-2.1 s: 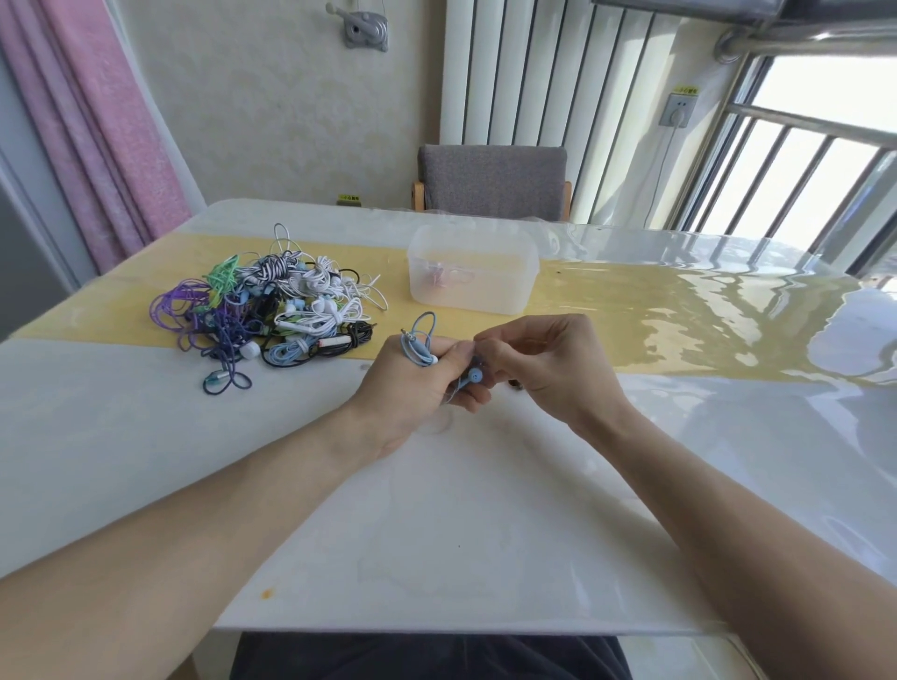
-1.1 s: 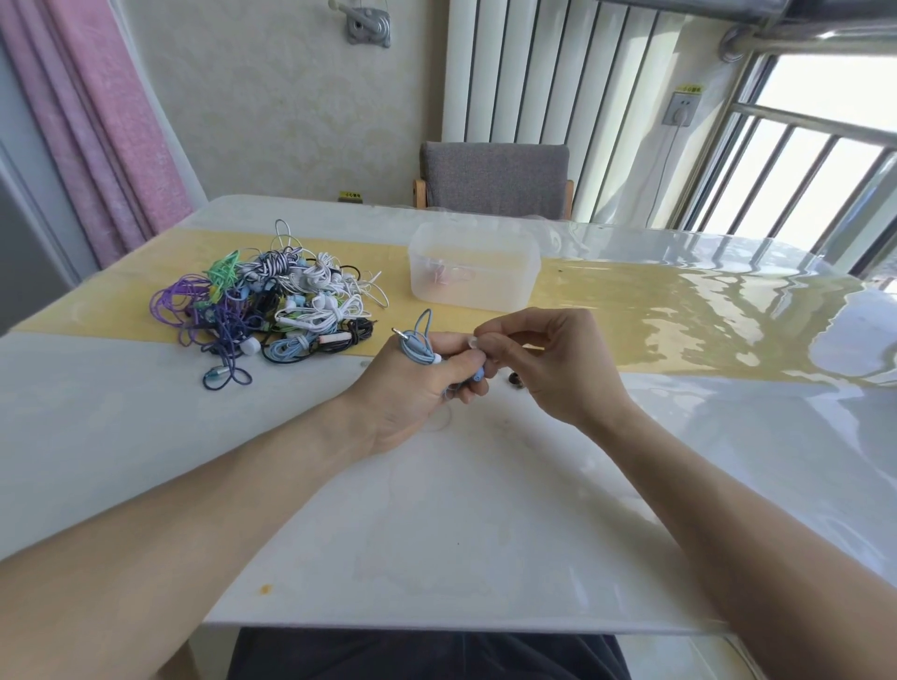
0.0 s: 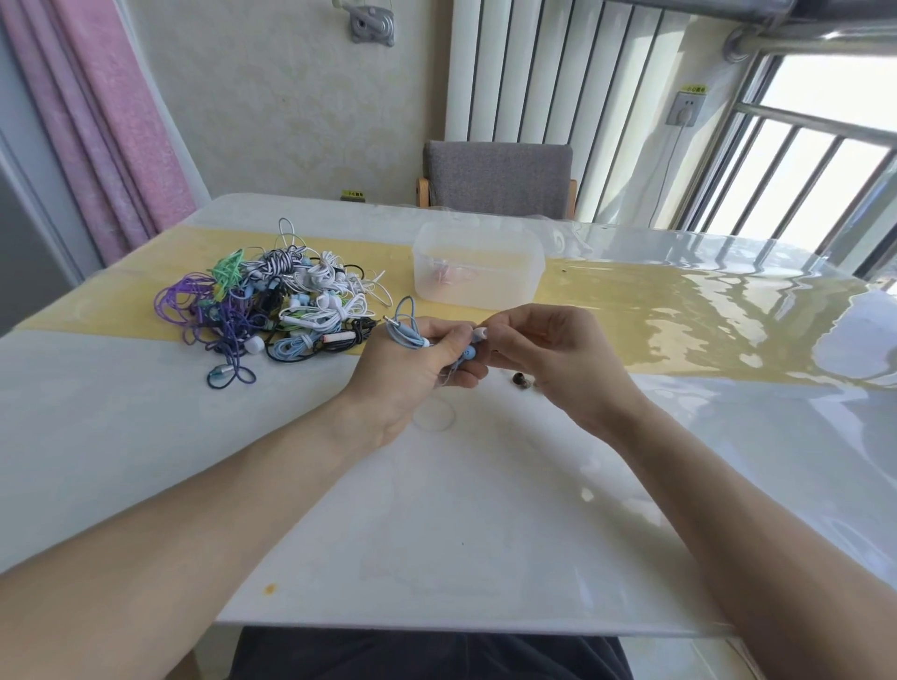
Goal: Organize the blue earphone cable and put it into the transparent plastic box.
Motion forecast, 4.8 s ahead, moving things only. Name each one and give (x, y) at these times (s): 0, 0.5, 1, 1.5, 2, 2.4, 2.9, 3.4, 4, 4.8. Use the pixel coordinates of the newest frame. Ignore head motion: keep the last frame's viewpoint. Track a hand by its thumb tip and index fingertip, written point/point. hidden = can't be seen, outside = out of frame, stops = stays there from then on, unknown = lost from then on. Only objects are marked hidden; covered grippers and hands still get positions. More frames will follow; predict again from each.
left hand: (467, 332)/(480, 337) (470, 337)/(481, 341) (470, 331)/(480, 341) (485, 343)/(486, 344) (475, 353)/(485, 353) (475, 350)/(489, 356) (477, 352)/(485, 350) (480, 355)/(487, 356) (478, 357)/(491, 362) (477, 339)/(481, 357)
right hand: (493, 330)/(485, 344) (497, 339)/(486, 348) (492, 334)/(483, 341) (493, 339)/(483, 346) (492, 346)/(480, 349) (490, 338)/(487, 334) (488, 347)/(488, 340) stops

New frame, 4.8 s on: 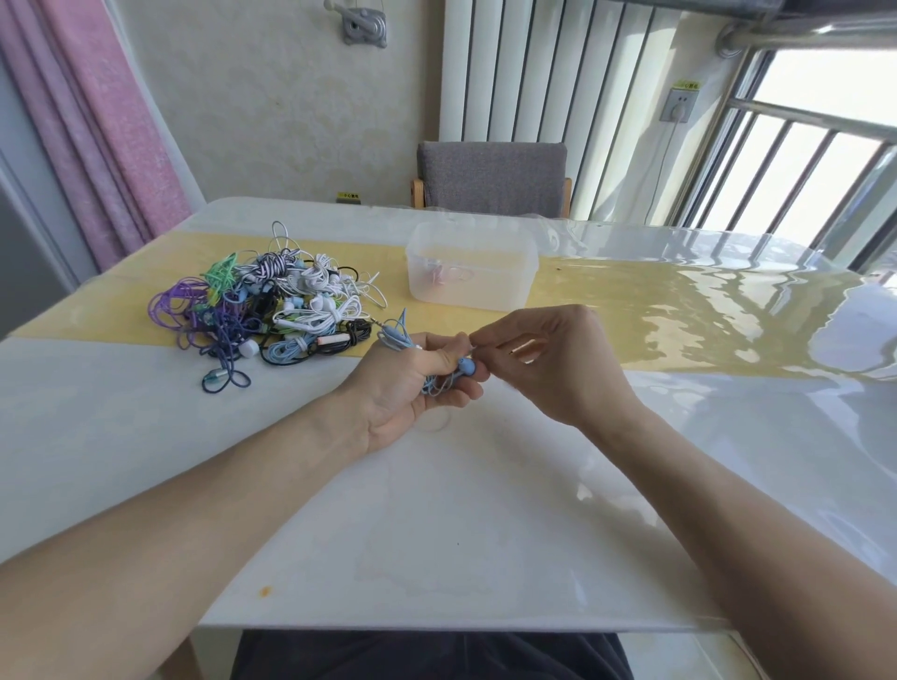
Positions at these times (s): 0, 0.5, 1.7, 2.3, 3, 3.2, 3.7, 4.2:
black ear tip: hidden hidden (539, 386) (556, 408) (583, 444) (566, 439) stops
left hand: (469, 339)/(474, 357) (478, 342)/(479, 360) (465, 347)/(469, 338) (432, 343)/(438, 336) (464, 350)/(468, 338) (461, 345)/(465, 329) (454, 353)/(458, 343) (455, 355)/(458, 347)
right hand: (484, 352)/(472, 345) (485, 353)/(484, 352) (555, 366)/(547, 363) (480, 361)/(472, 337) (491, 332)/(494, 338) (483, 338)/(479, 327) (515, 370)/(503, 372) (530, 357)/(519, 356)

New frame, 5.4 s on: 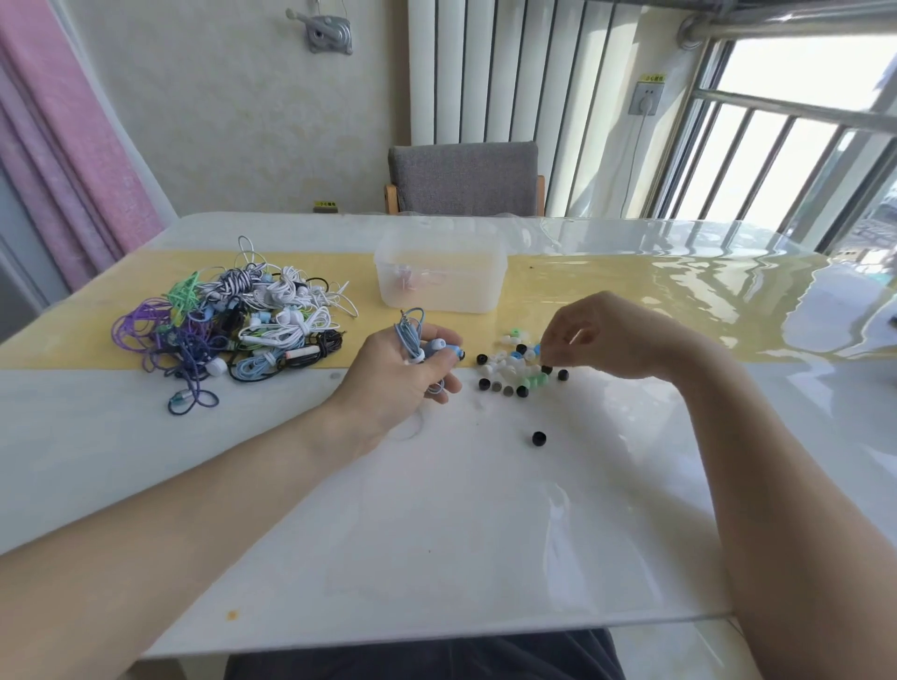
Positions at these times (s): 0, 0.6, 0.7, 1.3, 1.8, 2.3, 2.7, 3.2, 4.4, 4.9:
blue earphones: (419, 348) (400, 343) (397, 342) (394, 337) (398, 342) (397, 344) (398, 345) (386, 342) stops
left hand: (453, 353)/(458, 348) (442, 344)/(450, 330) (441, 341)/(446, 328) (433, 339)/(434, 329) (435, 345)/(437, 336) (435, 351)/(440, 339) (434, 351)/(441, 338) (428, 341)/(437, 337) (435, 339)/(439, 334) (437, 340)/(441, 337)
right hand: (541, 358)/(545, 359) (450, 333)/(458, 336) (448, 337)/(461, 337) (462, 339)/(448, 332) (461, 335)/(457, 341) (458, 342)/(452, 343) (458, 346)/(453, 348) (438, 341)/(447, 332) (445, 343)/(454, 333) (447, 345)/(456, 334)

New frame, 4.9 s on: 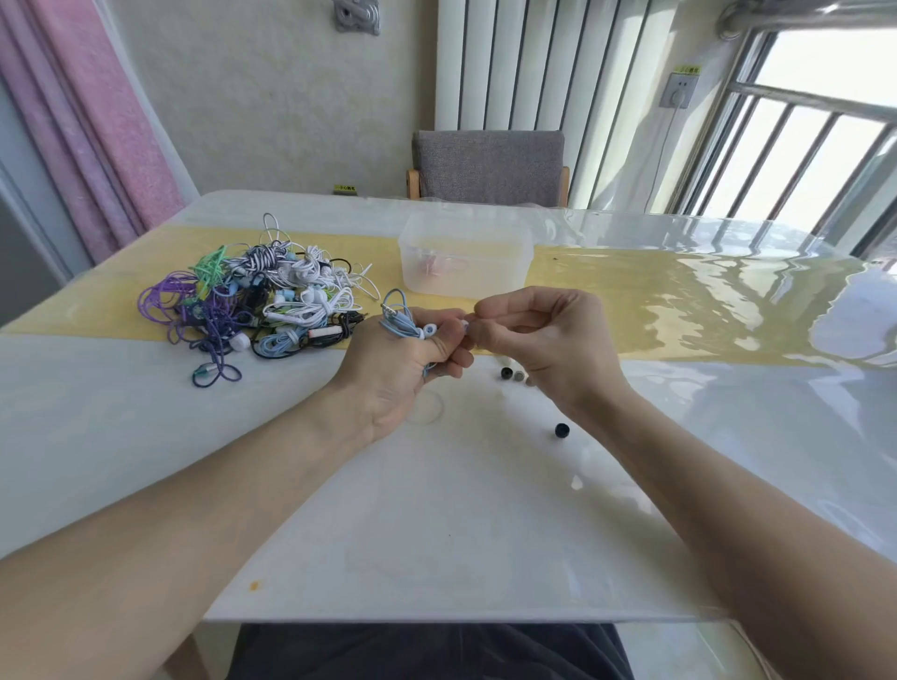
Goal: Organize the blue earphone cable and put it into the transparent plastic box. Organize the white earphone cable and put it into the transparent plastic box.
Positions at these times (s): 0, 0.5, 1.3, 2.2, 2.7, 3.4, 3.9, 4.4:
blue earphones: (411, 327) (415, 333) (407, 326) (408, 315) (426, 245) (460, 263) (481, 275) (481, 275)
white earphones: (299, 306) (299, 306) (299, 306) (299, 306) (299, 306) (336, 290) (339, 192) (449, 279)
left hand: (463, 325)/(468, 323) (465, 334)/(474, 333) (457, 322)/(468, 321) (399, 240)/(461, 293) (451, 261)/(462, 277) (346, 318)/(346, 290) (346, 187)/(352, 194) (459, 283)/(469, 286)
right hand: (474, 331)/(484, 320) (479, 337)/(483, 327) (476, 326)/(473, 322) (405, 354)/(417, 278) (436, 280)/(442, 279) (461, 225)/(469, 241) (439, 200)/(423, 188) (479, 277)/(482, 286)

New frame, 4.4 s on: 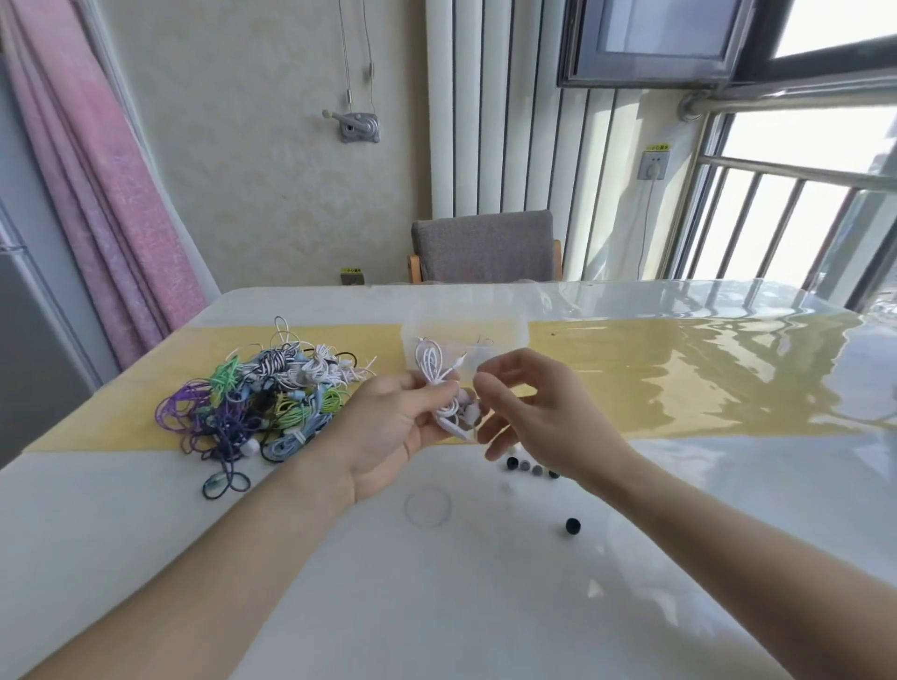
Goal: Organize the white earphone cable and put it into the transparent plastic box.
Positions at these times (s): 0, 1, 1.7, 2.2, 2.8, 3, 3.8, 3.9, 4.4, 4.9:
white earphones: (446, 390) (471, 457) (465, 393) (451, 394) (438, 468) (448, 469) (447, 486) (447, 487) (450, 488) (447, 481)
left hand: (458, 383)/(468, 382) (481, 416)/(471, 405) (478, 367)/(490, 372) (475, 379)/(470, 376) (456, 430)/(467, 430) (462, 431)/(468, 425) (463, 440)/(470, 441) (462, 440)/(469, 440) (463, 440)/(467, 436) (461, 427)/(466, 423)
right hand: (476, 376)/(480, 382) (494, 425)/(492, 424) (487, 356)/(484, 361) (494, 360)/(488, 361) (513, 439)/(508, 443) (511, 420)/(507, 429) (515, 441)/(509, 437) (521, 444)/(507, 429) (503, 415)/(517, 405) (480, 421)/(483, 433)

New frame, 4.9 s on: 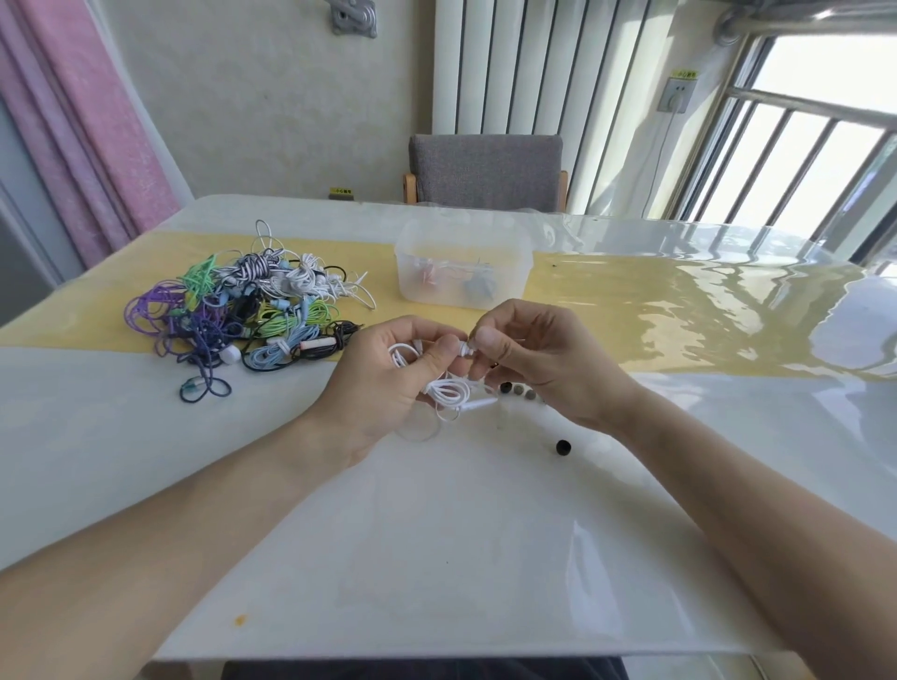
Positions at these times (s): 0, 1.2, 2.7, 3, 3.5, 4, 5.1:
left hand: (457, 343)/(463, 340) (451, 345)/(453, 344) (462, 354)/(469, 351) (456, 348)/(455, 348) (458, 348)/(452, 355) (461, 348)/(481, 341) (450, 361)/(467, 360)
right hand: (479, 337)/(480, 351) (476, 355)/(462, 354) (482, 350)/(483, 345) (473, 356)/(470, 360) (472, 343)/(475, 344) (510, 312)/(517, 308) (535, 342)/(533, 349)

